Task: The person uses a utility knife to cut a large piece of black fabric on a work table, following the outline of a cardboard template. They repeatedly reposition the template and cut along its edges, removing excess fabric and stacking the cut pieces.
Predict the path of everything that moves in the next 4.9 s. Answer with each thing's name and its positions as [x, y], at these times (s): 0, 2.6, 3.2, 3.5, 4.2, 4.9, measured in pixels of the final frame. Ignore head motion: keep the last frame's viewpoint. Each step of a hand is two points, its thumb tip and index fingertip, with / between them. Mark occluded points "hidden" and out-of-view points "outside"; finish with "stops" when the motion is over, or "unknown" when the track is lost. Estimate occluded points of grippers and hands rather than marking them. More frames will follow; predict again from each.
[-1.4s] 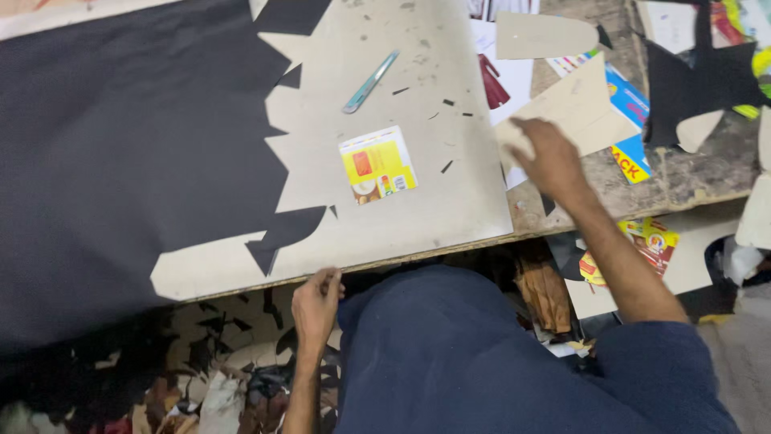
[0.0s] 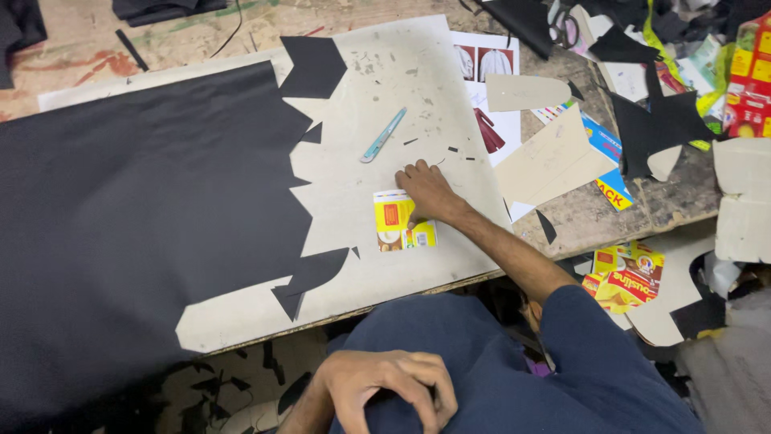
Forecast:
rounded printed cardboard template: [526, 92] [526, 92] [521, 88] [519, 95] [266, 234] [228, 267]
square yellow cardboard template stack: [404, 221] [342, 61] [359, 87] stops
left hand: outside/[422, 432] [424, 245]/[436, 254] [434, 405]/[471, 387] outside [348, 367]/[347, 360] [157, 308]/[135, 289]
right hand: [412, 229]/[401, 190] [356, 57]/[327, 34] [515, 115]/[523, 55] [514, 113]/[516, 74] [303, 242]/[283, 234] [320, 276]/[307, 261]

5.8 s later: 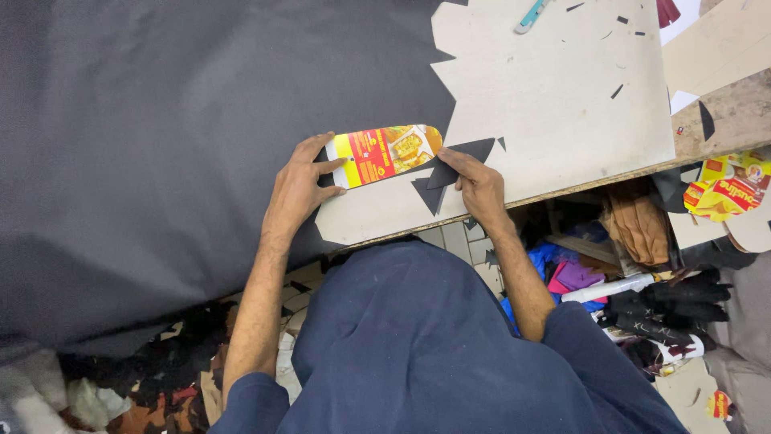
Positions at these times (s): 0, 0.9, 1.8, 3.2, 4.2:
teal utility knife: [532, 13] [532, 13] [532, 13] [554, 67] [446, 178]
left hand: [343, 195]/[345, 160] [341, 195]/[343, 163] [346, 195]/[343, 160] [375, 157]/[432, 143] [368, 167]/[425, 150]
right hand: [463, 169]/[441, 153] [463, 168]/[444, 148] [455, 170]/[440, 157] [573, 100]/[590, 72] [433, 185]/[448, 171]

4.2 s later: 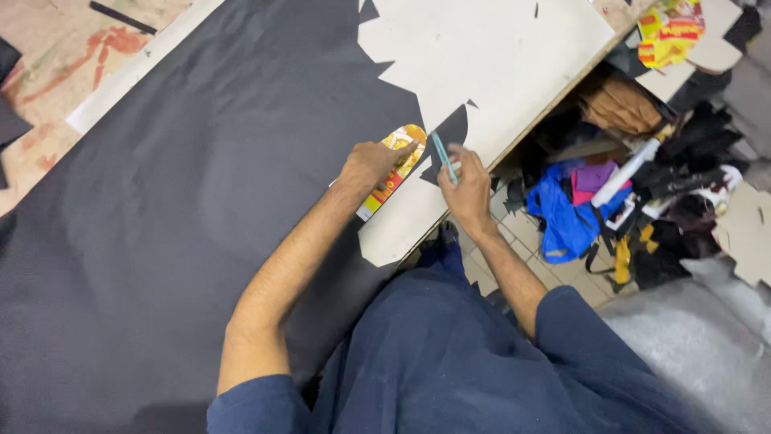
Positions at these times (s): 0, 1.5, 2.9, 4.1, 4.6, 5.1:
teal utility knife: [445, 158] [390, 217] hidden hidden [458, 156] [445, 144]
curved black fabric scrap: [452, 128] [452, 128] hidden [446, 150] hidden hidden
left hand: [379, 186]/[417, 145] [384, 182]/[424, 138] [381, 172]/[412, 139] [428, 142]/[405, 158] [393, 161]/[424, 134] [388, 164]/[424, 125]
right hand: [443, 167]/[449, 148] [401, 216]/[403, 199] [424, 161]/[411, 170] [474, 137]/[466, 131] [476, 164]/[468, 157] [432, 151]/[435, 132]

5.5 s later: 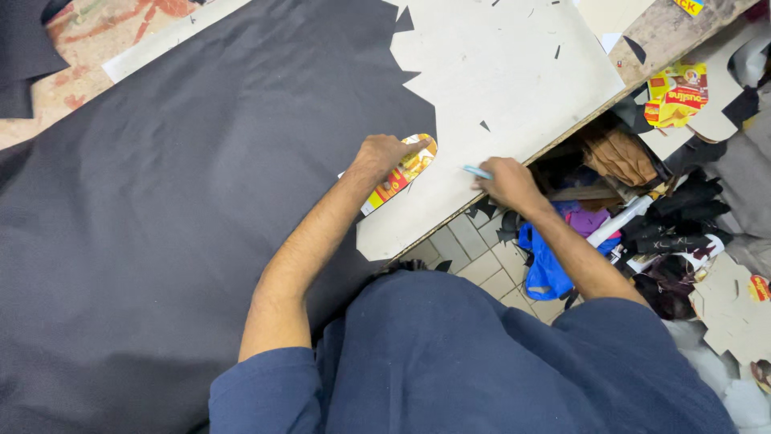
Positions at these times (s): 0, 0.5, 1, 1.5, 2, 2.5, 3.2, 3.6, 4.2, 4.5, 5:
teal utility knife: [479, 172] [481, 170] [359, 165] [388, 141] [390, 140] [410, 139] [437, 138] [442, 158] [355, 191] [365, 210] [381, 240]
left hand: [386, 173]/[432, 140] [382, 182]/[385, 164] [388, 201]/[380, 174] [389, 202]/[385, 179] [390, 204]/[387, 184] [373, 195]/[404, 159] [368, 191]/[423, 141] [380, 175]/[424, 132] [384, 169]/[398, 154] [380, 168]/[399, 154] [381, 162]/[395, 157]
right hand: [473, 185]/[481, 178] [482, 177]/[481, 166] [362, 168]/[356, 165] [356, 171]/[349, 169] [354, 175]/[348, 168] [414, 142]/[404, 137] [446, 142]/[442, 139] [444, 168]/[446, 163] [352, 199]/[353, 187] [348, 194]/[347, 184] [386, 251]/[382, 239]

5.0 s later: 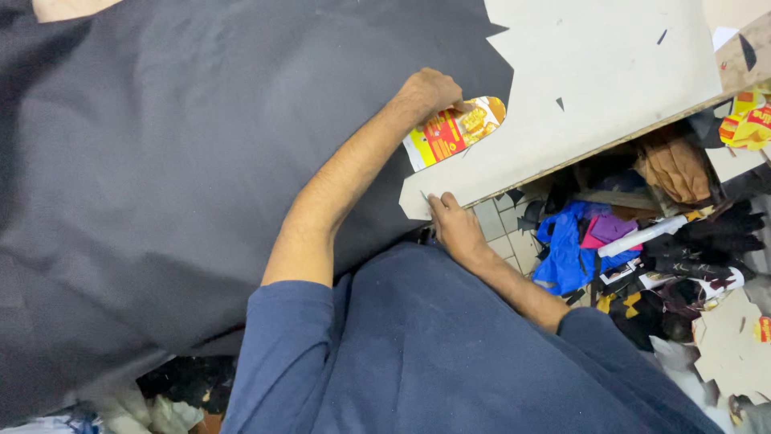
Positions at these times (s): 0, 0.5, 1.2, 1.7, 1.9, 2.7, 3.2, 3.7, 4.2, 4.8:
rounded printed cardboard template: [452, 131] [460, 124] [392, 39] [391, 41] [391, 42] [392, 43] [382, 46] [382, 46] [382, 46] [388, 54]
teal utility knife: [426, 199] [519, 118] [506, 108] [502, 109] [503, 116] [508, 112] [505, 156] [532, 159] [671, 121] [523, 81]
rounded black fabric cut piece: hidden hidden [454, 133] [453, 132] [454, 131] [456, 130] [458, 133] [493, 154] [636, 141] outside
left hand: [443, 118]/[458, 116] [443, 155]/[449, 92] [386, 56]/[380, 40] [385, 65]/[375, 48] [386, 65]/[377, 49] [387, 64]/[377, 46] [459, 71]/[464, 47] [468, 72]/[481, 48] [468, 73]/[481, 46] [394, 61]/outside
right hand: [429, 211]/[428, 198] [508, 123]/[520, 111] [489, 120]/[510, 107] [492, 116]/[501, 111] [492, 122]/[507, 106] [502, 111]/[511, 104] [485, 125]/[492, 131] [514, 135]/[523, 149] [650, 131]/[653, 138] [518, 86]/[513, 71]

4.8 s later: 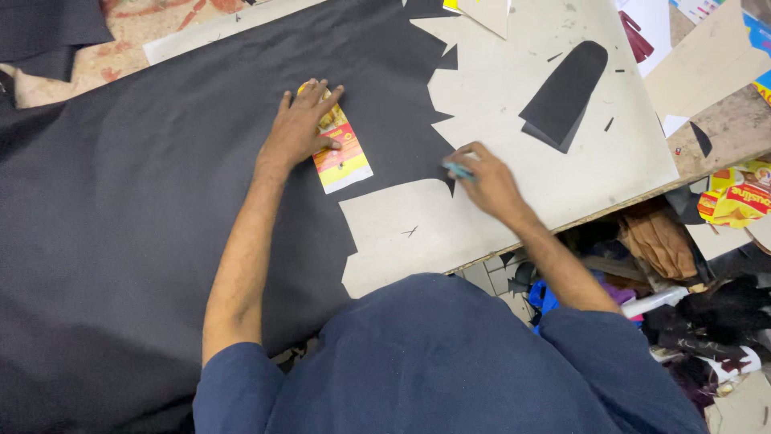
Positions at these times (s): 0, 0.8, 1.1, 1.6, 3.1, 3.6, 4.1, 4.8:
rounded printed cardboard template: [333, 140] [333, 140] [333, 134] [348, 137] [393, 160] stops
teal utility knife: [459, 170] [454, 191] [474, 212] [455, 194] [464, 192] [461, 190] [460, 190] [468, 183]
left hand: [335, 147]/[335, 87] [319, 131]/[355, 114] [309, 145]/[317, 98] [357, 160]/[338, 134] [383, 193]/[379, 174] [390, 190]/[386, 170] [389, 186]/[385, 167] [381, 167]/[403, 159]
right hand: [455, 174]/[449, 160] [446, 188]/[443, 173] [460, 209]/[458, 195] [446, 192]/[441, 171] [457, 187]/[445, 167] [459, 192]/[444, 167] [457, 192]/[444, 166] [479, 189]/[466, 174]

